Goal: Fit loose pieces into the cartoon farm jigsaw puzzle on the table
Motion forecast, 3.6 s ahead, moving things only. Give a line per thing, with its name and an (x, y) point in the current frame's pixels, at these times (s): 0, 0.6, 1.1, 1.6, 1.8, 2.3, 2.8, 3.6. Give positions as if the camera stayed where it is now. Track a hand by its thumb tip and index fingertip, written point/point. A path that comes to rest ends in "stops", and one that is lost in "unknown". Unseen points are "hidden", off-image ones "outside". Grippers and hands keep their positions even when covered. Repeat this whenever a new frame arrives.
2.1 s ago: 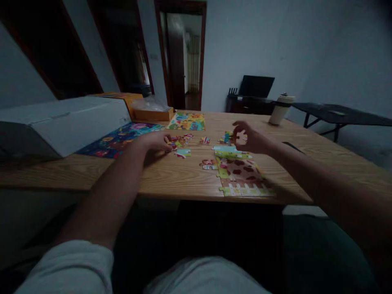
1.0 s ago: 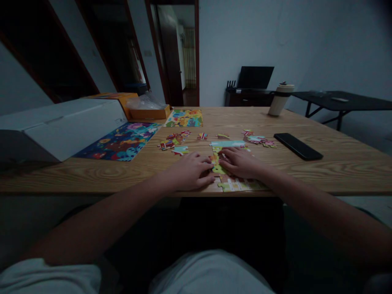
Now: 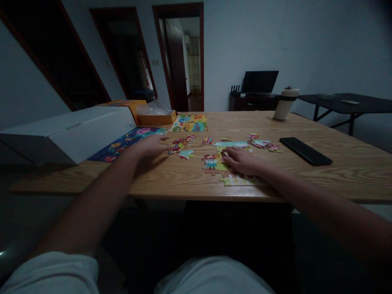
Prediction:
left hand: (174, 148)/(172, 140) (173, 153)/(173, 149) (176, 152)/(175, 148) (175, 152)/(173, 145) (175, 152)/(173, 145) (175, 150)/(174, 138) (174, 151)/(172, 137) (172, 143)/(169, 135)
right hand: (224, 158)/(223, 157) (231, 152)/(229, 145) (260, 128)/(258, 125) (274, 151)/(269, 148) (274, 149)/(269, 146) (269, 150)/(269, 148) (255, 144)/(257, 143) (258, 142)/(261, 133)

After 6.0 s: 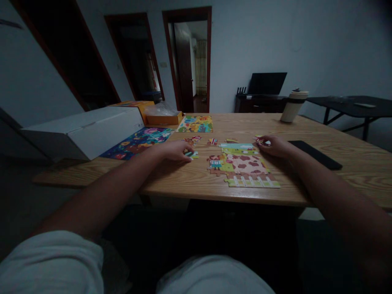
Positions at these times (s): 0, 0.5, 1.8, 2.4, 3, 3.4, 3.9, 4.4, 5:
light blue sky puzzle piece: (192, 154) (196, 147) (218, 148) (219, 148) (220, 149) (216, 149) stops
striped barn roof puzzle piece: (213, 142) (213, 142) hidden hidden hidden hidden (209, 139) (217, 151) (217, 155)
left hand: (191, 161)/(195, 155) (195, 154)/(202, 143) (220, 151)/(219, 149) stops
right hand: (256, 144)/(256, 142) (245, 145)/(244, 142) (237, 164)/(231, 155) (236, 164)/(232, 154) (237, 165)/(230, 156) (236, 164)/(231, 153) stops

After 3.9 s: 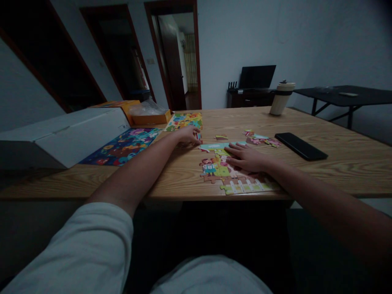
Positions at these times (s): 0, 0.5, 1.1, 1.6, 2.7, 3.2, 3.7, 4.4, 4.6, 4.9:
striped barn roof puzzle piece: (199, 137) (207, 149) (207, 154) (194, 153) (175, 161) (175, 161) (175, 161) (177, 162) (178, 164) (180, 165)
left hand: (200, 144)/(199, 135) (207, 149)/(204, 144) (210, 157)/(210, 153) (194, 150)/(195, 145) (186, 143)/(191, 138) (177, 141)/(179, 132) (161, 154)/(165, 149) (174, 170)/(175, 163) (174, 171)/(173, 165) (176, 170)/(178, 166)

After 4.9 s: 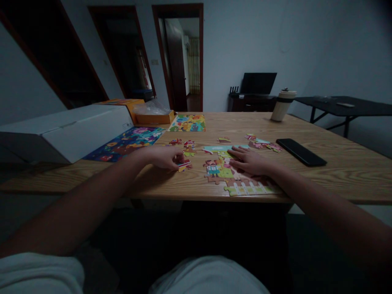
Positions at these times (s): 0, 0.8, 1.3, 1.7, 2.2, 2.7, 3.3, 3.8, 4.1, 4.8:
striped barn roof puzzle piece: (183, 165) (195, 157) (183, 145) (172, 153) hidden hidden hidden hidden hidden hidden
red barn gable puzzle piece: (251, 137) (251, 137) (250, 138) (249, 139) (223, 147) (213, 155) stops
left hand: (180, 169)/(181, 166) (197, 165)/(200, 156) (188, 141)/(188, 144) (187, 140)/(188, 133) (213, 161)/(213, 156) (209, 157)/(209, 155) (208, 156)/(209, 156) (214, 159)/(213, 158) stops
right hand: (231, 163)/(228, 152) (230, 163)/(226, 152) (249, 139)/(253, 134) (246, 138)/(250, 129) (220, 152)/(219, 147) (218, 159)/(217, 161) (221, 155)/(218, 152) stops

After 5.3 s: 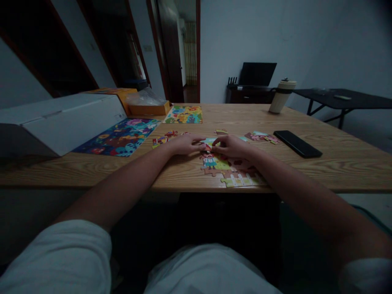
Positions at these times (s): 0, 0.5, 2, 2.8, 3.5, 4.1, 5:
red barn window puzzle piece: hidden hidden hidden (186, 135) (198, 145) (193, 138) (183, 152)
left hand: (206, 147)/(207, 142) (209, 151)/(211, 146) (205, 150)/(210, 151) (187, 141)/(189, 134) (195, 147)/(198, 140) (194, 137)/(195, 137) (180, 160)/(188, 153)
right hand: (212, 148)/(213, 149) (214, 149)/(214, 149) (217, 142)/(213, 139) (208, 154)/(206, 141) stops

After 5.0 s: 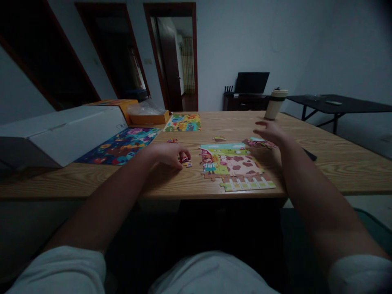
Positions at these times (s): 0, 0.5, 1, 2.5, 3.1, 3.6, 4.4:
red barn window puzzle piece: (184, 159) (172, 172) stops
teal and pink puzzle piece: (257, 140) (257, 138) (257, 137) hidden (243, 140) stops
left hand: (181, 168)/(189, 161) (165, 178)/(171, 169) (158, 159)/(160, 155) (201, 151)/(198, 147) stops

